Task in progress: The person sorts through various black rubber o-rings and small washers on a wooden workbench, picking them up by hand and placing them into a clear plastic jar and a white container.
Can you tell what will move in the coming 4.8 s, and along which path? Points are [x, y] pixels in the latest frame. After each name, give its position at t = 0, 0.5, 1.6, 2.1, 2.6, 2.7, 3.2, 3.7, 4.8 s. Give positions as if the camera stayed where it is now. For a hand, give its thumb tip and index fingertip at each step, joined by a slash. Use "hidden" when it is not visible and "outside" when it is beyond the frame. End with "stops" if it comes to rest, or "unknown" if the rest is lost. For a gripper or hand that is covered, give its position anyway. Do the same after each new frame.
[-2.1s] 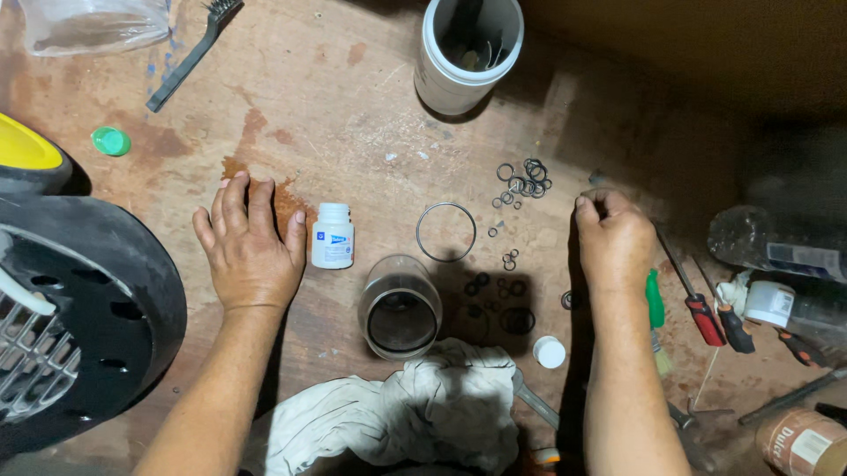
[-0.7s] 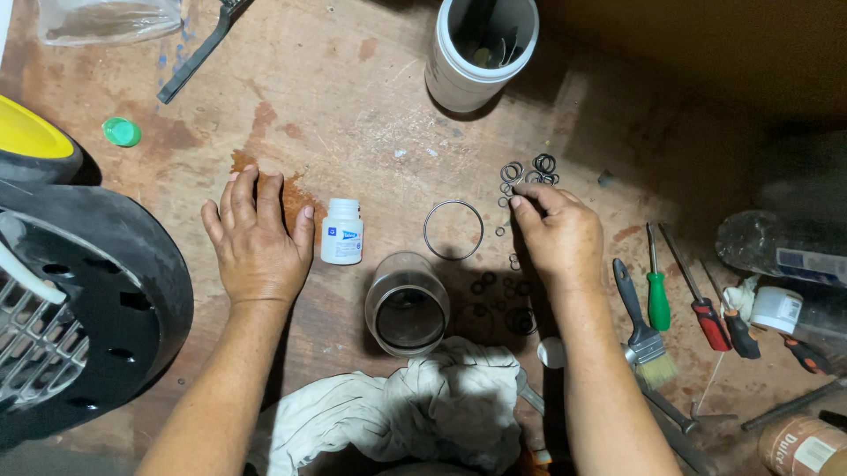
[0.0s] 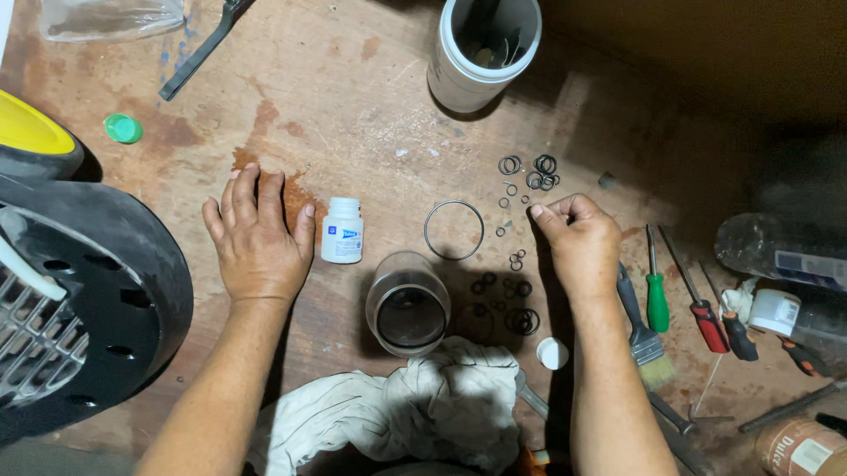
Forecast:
right hand: [537, 210]/[546, 213] [539, 204]/[540, 193] [555, 186]/[557, 170] [564, 201]/[571, 202] [528, 228]/[530, 216] [528, 227]/[531, 217] [542, 188]/[550, 179] [549, 169]/[546, 151] [549, 189]/[552, 180]

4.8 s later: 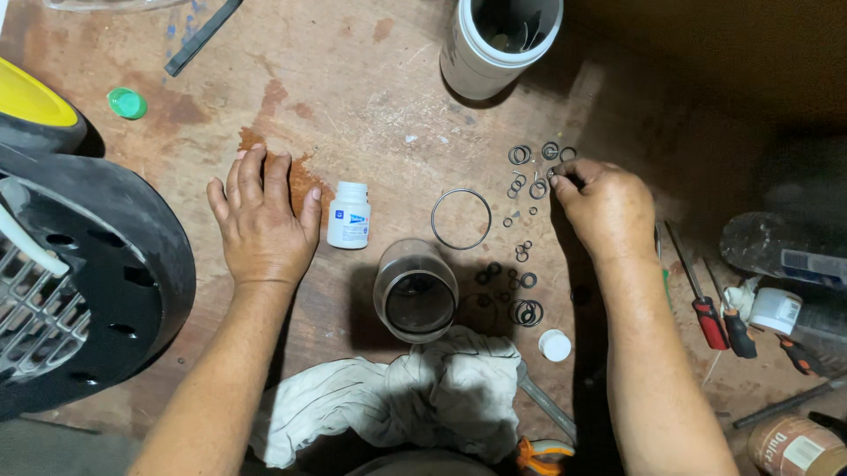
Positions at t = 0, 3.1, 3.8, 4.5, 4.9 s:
left hand: [318, 191]/[286, 159] [499, 355]/[528, 367] [501, 189]/[502, 192] [518, 170]/[499, 168] [531, 147]/[517, 164]
right hand: [558, 181]/[561, 173] [610, 451]/[578, 435] [477, 395]/[467, 402] stops

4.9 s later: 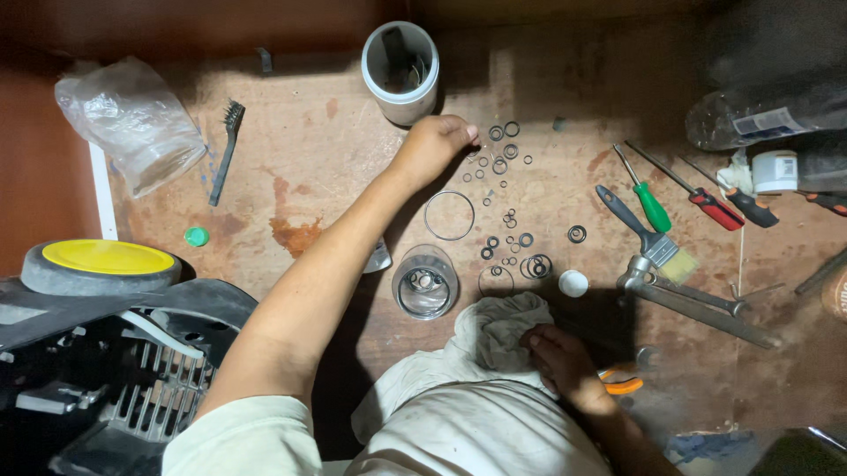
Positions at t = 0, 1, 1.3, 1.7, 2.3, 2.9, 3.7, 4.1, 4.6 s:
left hand: [476, 130]/[474, 146] [471, 150]/[462, 152] [480, 151]/[472, 153] [434, 173]/[437, 167] [345, 309]/[355, 332] [359, 322]/[369, 341] [471, 349]/[484, 339] [467, 346]/[485, 339] [458, 347]/[474, 341]
right hand: [532, 340]/[523, 346] [533, 338]/[526, 344] [535, 338]/[526, 342] [565, 265]/[531, 264] [527, 151]/[528, 142] [504, 154]/[508, 145] [552, 195]/[544, 193] [555, 144]/[559, 134] [571, 117]/[574, 106]

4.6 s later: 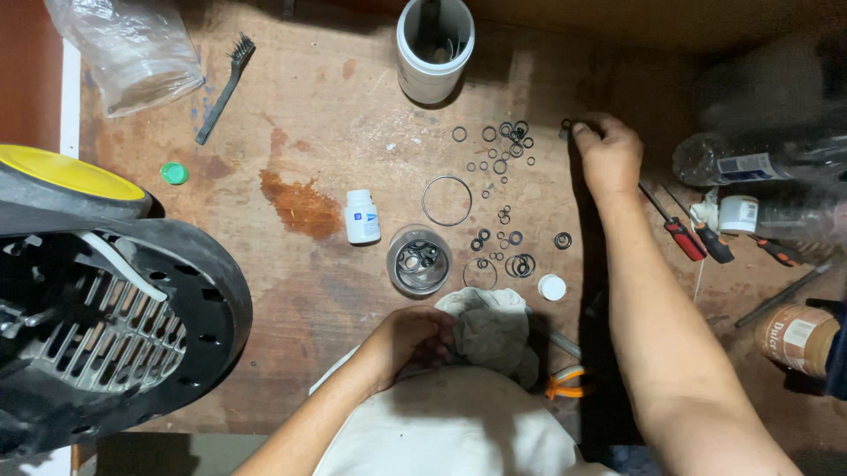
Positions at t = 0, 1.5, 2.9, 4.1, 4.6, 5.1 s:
small black o-ring: [566, 124] [598, 151] stops
left hand: [436, 331]/[452, 327] [450, 360]/[462, 347] [437, 350]/[438, 371] [429, 344]/[432, 365] [432, 361]/[436, 380] [340, 297]/[325, 299]
right hand: [575, 129]/[579, 120] [613, 294]/[596, 291] outside outside unknown

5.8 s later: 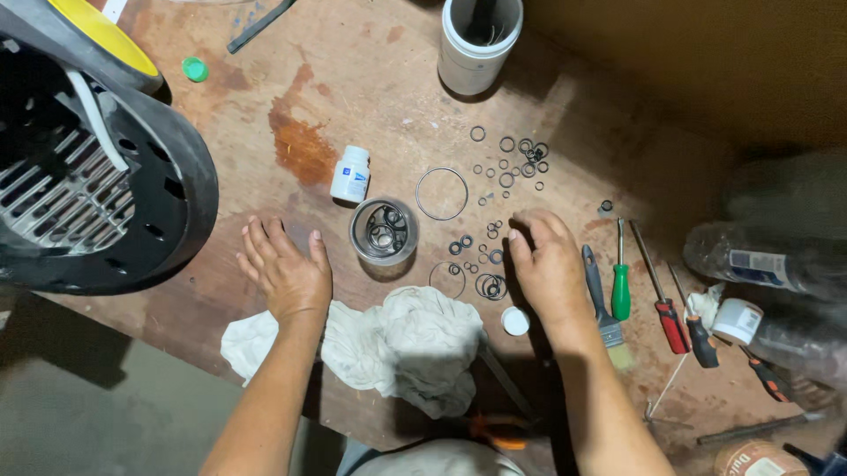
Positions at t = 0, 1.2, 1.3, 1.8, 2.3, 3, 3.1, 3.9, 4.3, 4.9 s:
bunch of black o-rings: [491, 286] [491, 286] [491, 286] [491, 286] [491, 286] [489, 283] [491, 283] [462, 270] [420, 206] [391, 244]
right hand: [511, 232]/[514, 215] [503, 200]/[507, 185] [514, 189]/[517, 174] [508, 193]/[511, 179] [495, 230]/[497, 220] [500, 284]/[516, 270] [493, 291]/[517, 282] [457, 272]/[475, 262] [414, 208]/[422, 186] [389, 245]/[397, 242]

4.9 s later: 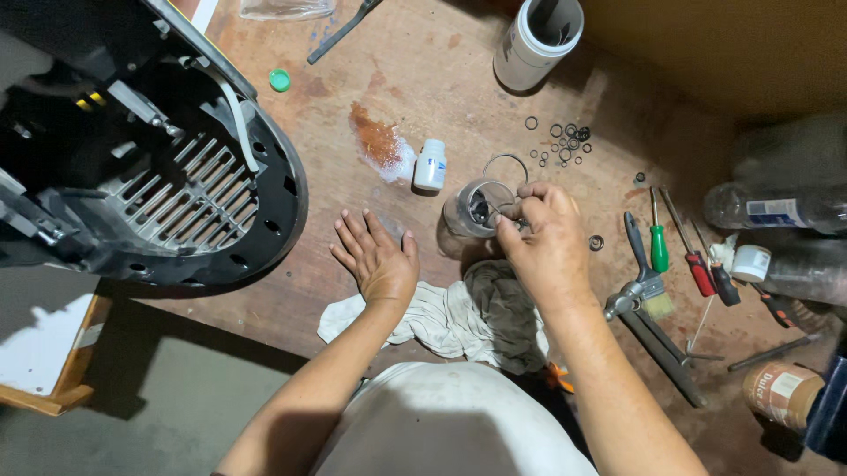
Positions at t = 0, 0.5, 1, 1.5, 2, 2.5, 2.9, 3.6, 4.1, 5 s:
large thin o-ring: [506, 176] [506, 176] [503, 178] [534, 176] [495, 199] hidden hidden hidden hidden hidden
thick black rubber washer: [526, 219] [526, 219] [526, 219] [526, 219] [526, 219] [526, 219] [535, 228] [567, 280] [550, 294] [533, 270]
thick black rubber washer: [516, 226] [516, 226] [516, 226] [516, 226] [516, 226] [516, 226] [516, 226] [538, 245] [506, 285] [503, 259]
left hand: [408, 236]/[363, 212] [491, 213]/[495, 200] [490, 210]/[490, 200] [506, 178]/[512, 147] [483, 205]/[489, 198] [504, 248]/[513, 237] [516, 272]/[517, 259] [541, 257]/[548, 251] [508, 288]/[515, 276] [509, 258]/[518, 246]
right hand: [502, 221]/[511, 217] [503, 236]/[498, 207] [527, 181]/[535, 186] [563, 193]/[574, 187] [509, 217]/[507, 204] [548, 233]/[552, 218] [536, 229]/[542, 220] [570, 281]/[566, 265] [549, 293]/[541, 283] [535, 276]/[529, 260]

